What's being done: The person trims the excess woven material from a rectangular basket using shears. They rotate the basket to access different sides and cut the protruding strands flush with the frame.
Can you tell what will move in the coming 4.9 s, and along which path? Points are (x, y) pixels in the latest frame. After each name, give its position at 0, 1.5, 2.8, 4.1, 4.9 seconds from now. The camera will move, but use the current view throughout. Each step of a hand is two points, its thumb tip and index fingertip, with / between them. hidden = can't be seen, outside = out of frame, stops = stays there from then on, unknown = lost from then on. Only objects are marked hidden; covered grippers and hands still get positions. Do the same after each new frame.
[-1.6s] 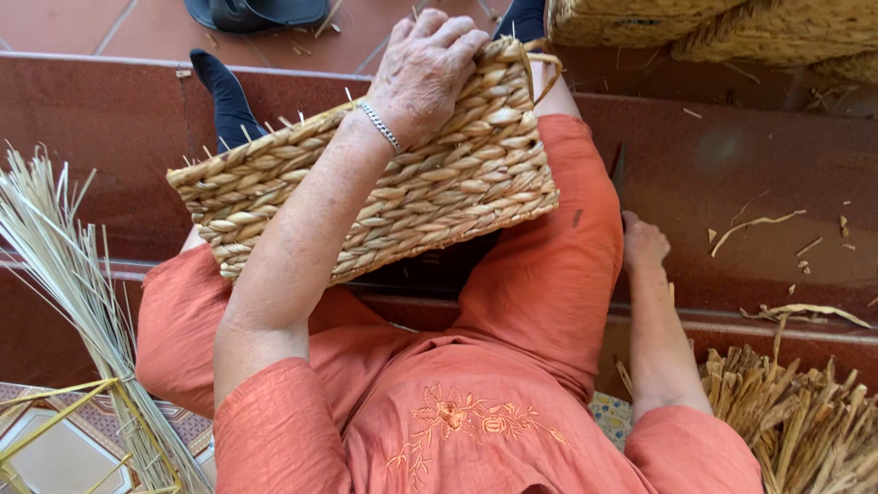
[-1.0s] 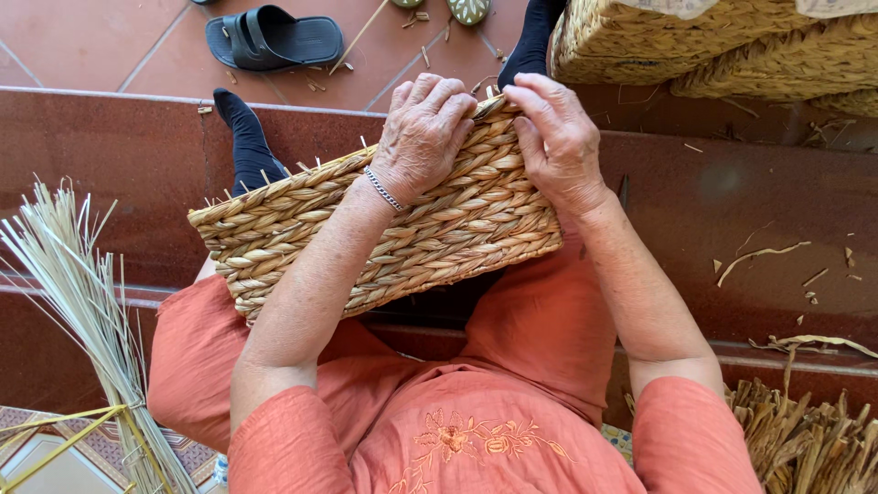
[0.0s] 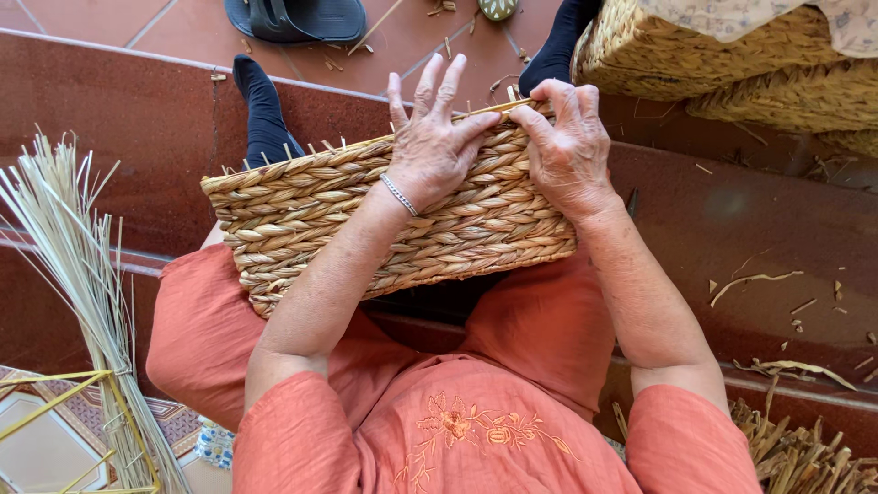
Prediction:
left hand: (485, 139)/(497, 116) (444, 154)/(442, 126) (358, 148)/(352, 132) (345, 189)/(337, 150) (252, 163)/(244, 152)
right hand: (537, 131)/(515, 110) (495, 142)/(478, 123) (439, 141)/(413, 123) (372, 166)/(347, 149) (337, 166)/(317, 133)

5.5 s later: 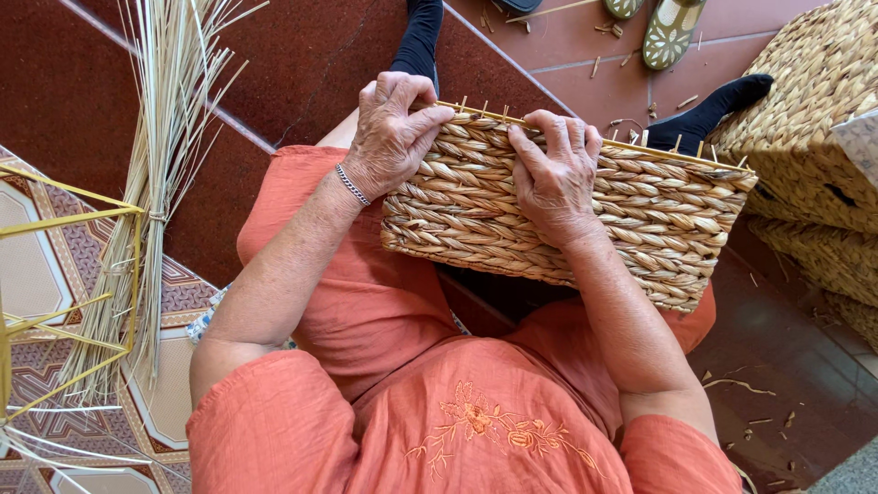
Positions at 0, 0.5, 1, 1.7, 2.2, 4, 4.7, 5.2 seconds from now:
rectangular woven basket with yellow frame: (562, 203) (560, 196) (562, 204) (561, 202) (561, 202) (558, 207) (559, 195) (554, 183)
left hand: (441, 130)/(450, 116) (458, 133)/(450, 99) (451, 147)/(457, 101) (460, 141)/(474, 116) (447, 129)/(450, 90) (437, 92)/(423, 96) (404, 176)/(397, 185) (406, 219)/(388, 162)
right hand: (519, 157)/(511, 129) (515, 145)/(512, 121) (517, 160)/(498, 123) (514, 160)/(498, 120) (510, 154)/(485, 119) (719, 239)/(694, 226) (658, 281)/(672, 249) (652, 273)/(661, 238)

